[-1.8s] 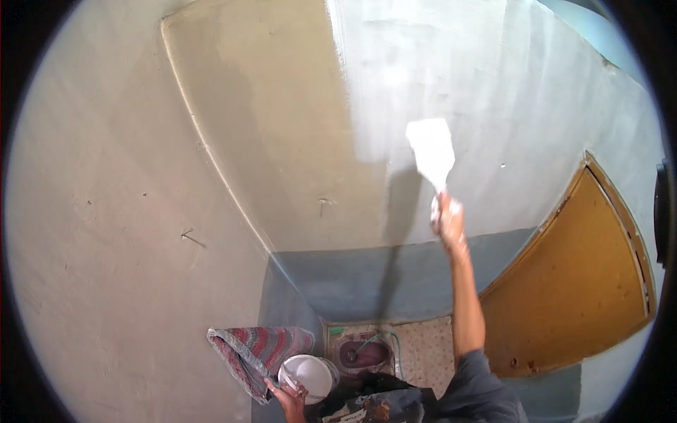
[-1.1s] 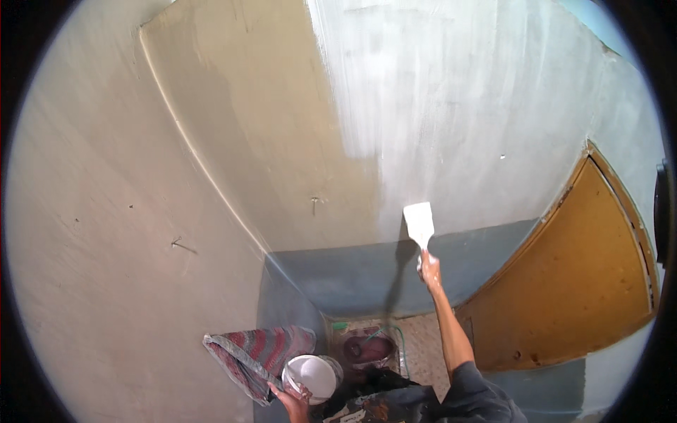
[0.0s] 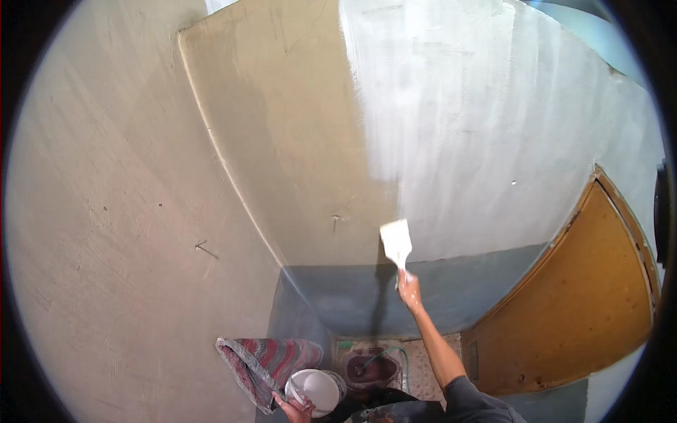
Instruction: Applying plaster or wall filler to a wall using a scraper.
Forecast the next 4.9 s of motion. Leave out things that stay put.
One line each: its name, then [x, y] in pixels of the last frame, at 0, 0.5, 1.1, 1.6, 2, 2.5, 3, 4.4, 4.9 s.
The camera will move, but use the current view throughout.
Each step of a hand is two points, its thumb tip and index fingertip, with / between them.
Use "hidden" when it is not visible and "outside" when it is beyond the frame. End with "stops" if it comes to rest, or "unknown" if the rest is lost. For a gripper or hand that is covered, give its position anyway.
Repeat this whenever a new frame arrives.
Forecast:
wide white paint brush: [398, 246] [403, 40] [403, 196] [353, 391] [353, 400] [353, 411] [349, 405] [403, 204] [394, 245]
small white paint bucket: [314, 392] [316, 393] [316, 396] [322, 390] [336, 398] [341, 403] [340, 404] [324, 383] [320, 390]
left hand: [275, 394]/[296, 388] [275, 390]/[302, 385] [273, 396]/[300, 389] [288, 384]/[303, 382] [321, 400]/[320, 391] [364, 416]/[346, 406] [368, 413]/[346, 401] [270, 388]/[294, 373] [267, 399]/[294, 385]
right hand: [403, 266]/[400, 279] [413, 80]/[405, 101] [407, 225]/[404, 241] [373, 396]/[381, 398] [356, 399]/[357, 397] [362, 422]/[366, 415] [351, 406]/[359, 406] [411, 237]/[407, 255] [401, 266]/[398, 280]

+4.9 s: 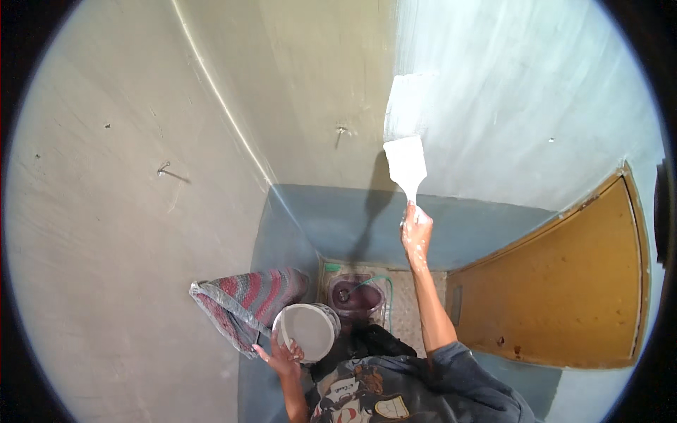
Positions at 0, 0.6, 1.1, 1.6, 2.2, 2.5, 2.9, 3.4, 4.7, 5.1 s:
wide white paint brush: [407, 171] [409, 149] [436, 42] [414, 116] [400, 194] [412, 148] [415, 142] [399, 213] [414, 215] [394, 207]
small white paint bucket: [307, 332] [306, 330] [305, 329] [305, 332] [306, 335] [305, 335] [306, 338] [303, 343] stops
left hand: [250, 344]/[279, 326] [248, 341]/[279, 325] [250, 336]/[281, 319] [250, 340]/[281, 323] [253, 342]/[283, 327] [251, 344]/[283, 331] [250, 348]/[281, 335] [248, 352]/[279, 341] [245, 355]/[275, 346] [246, 355]/[275, 346]
right hand: [412, 199]/[406, 215] [410, 180]/[405, 197] [443, 95]/[433, 117] [412, 148]/[404, 159] [403, 206]/[397, 223] [414, 173]/[406, 193] [414, 173]/[405, 189] [398, 227]/[393, 242] [408, 232]/[399, 245] [389, 221]/[382, 234]

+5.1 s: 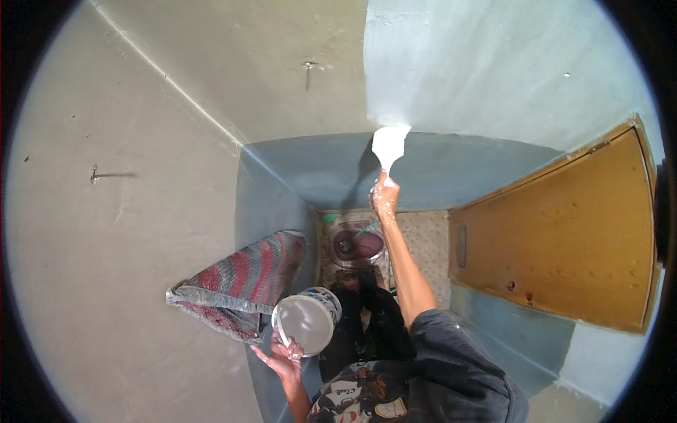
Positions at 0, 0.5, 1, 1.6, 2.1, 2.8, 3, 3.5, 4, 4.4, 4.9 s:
wide white paint brush: [388, 150] [387, 160] [400, 119] [383, 156] [379, 151] [393, 112] [384, 144] [380, 157] [390, 117] [402, 91] [409, 157]
right hand: [384, 167]/[377, 183] [388, 177]/[383, 195] [407, 151]/[397, 171] [388, 176]/[385, 193] [379, 167]/[375, 186] [394, 141]/[388, 157] [386, 164]/[384, 181] [380, 176]/[374, 193] [395, 148]/[385, 169] [399, 125]/[395, 145] [409, 173]/[405, 192]

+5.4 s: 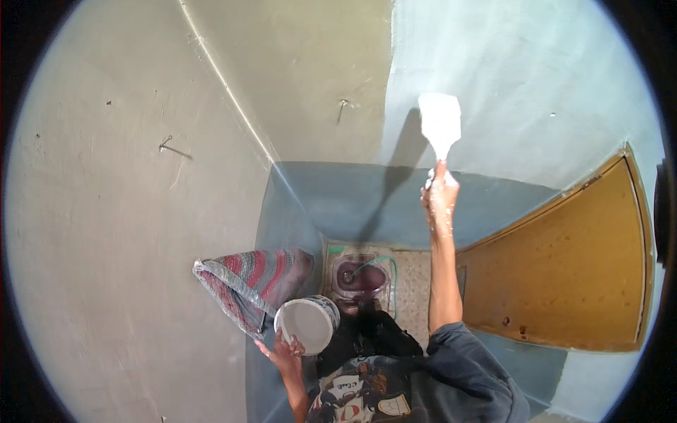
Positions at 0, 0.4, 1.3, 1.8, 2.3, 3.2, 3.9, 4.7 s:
wide white paint brush: [441, 129] [428, 153] [348, 302] [352, 300] [346, 301] [339, 294] [336, 289] [346, 286]
small white paint bucket: [307, 325] [308, 323] [335, 296] [349, 306] [344, 310] [332, 308] [334, 301] [337, 311]
left hand: [252, 341]/[283, 328] [254, 338]/[284, 321] [310, 274]/[315, 266] [345, 293]/[336, 274] [322, 291]/[333, 282] [316, 287]/[324, 281] [332, 289]/[323, 281] [331, 314]/[319, 299]
right hand: [441, 158]/[431, 176] [425, 173]/[421, 188] [367, 304]/[379, 300] [344, 308]/[335, 297] [342, 311]/[342, 301] [343, 316]/[340, 307] [331, 307]/[329, 288] [334, 308]/[335, 301]

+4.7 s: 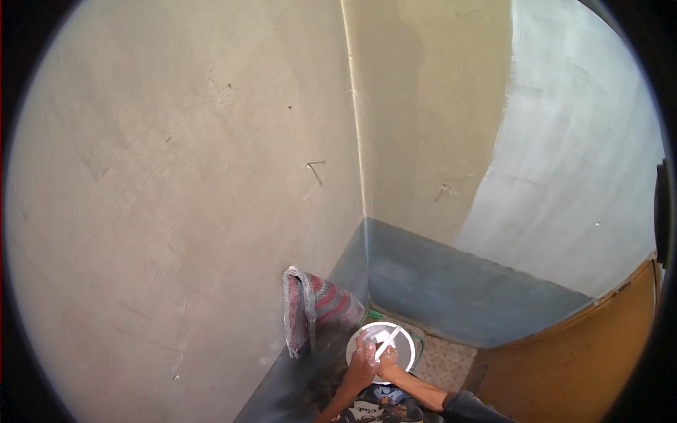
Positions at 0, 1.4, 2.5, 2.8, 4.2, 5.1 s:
wide white paint brush: [384, 342] [371, 339] [438, 258] [436, 249] [443, 259] [469, 184]
small white paint bucket: [381, 352] [348, 335] [342, 356] [340, 352] [344, 350] [338, 349]
left hand: [375, 353]/[370, 338] [326, 319]/[334, 318] [303, 342]/[322, 341] [306, 336]/[324, 337] [308, 332]/[328, 334] [300, 334]/[322, 336]
right hand: [366, 358]/[369, 352] [391, 353]/[395, 355] [438, 271]/[430, 281] [437, 258]/[428, 269] [441, 273]/[433, 286] [467, 211]/[457, 226]

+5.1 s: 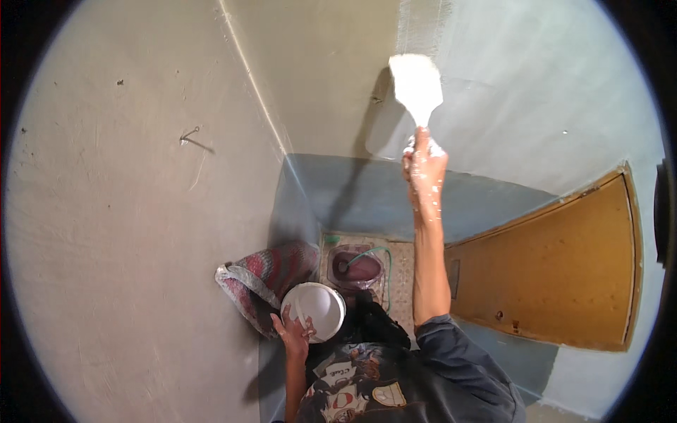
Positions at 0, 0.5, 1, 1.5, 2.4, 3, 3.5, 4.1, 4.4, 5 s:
wide white paint brush: [419, 94] [398, 178] [388, 176] [417, 96] [379, 182] [385, 147] [417, 108] [393, 187] [390, 173] [438, 130]
left hand: [268, 314]/[291, 302] [264, 321]/[288, 309] [266, 315]/[290, 304] [266, 310]/[290, 300] [263, 319]/[288, 308] [261, 318]/[286, 306] [261, 319]/[286, 308] [261, 320]/[287, 309] [261, 321]/[287, 310] [262, 327]/[287, 315]
right hand: [422, 128]/[412, 149] [400, 195]/[394, 209] [389, 190]/[383, 203] [421, 130]/[410, 148] [379, 198]/[374, 214] [383, 164]/[374, 179] [415, 140]/[406, 158] [393, 200]/[390, 215] [389, 187]/[384, 203] [432, 166]/[421, 184]

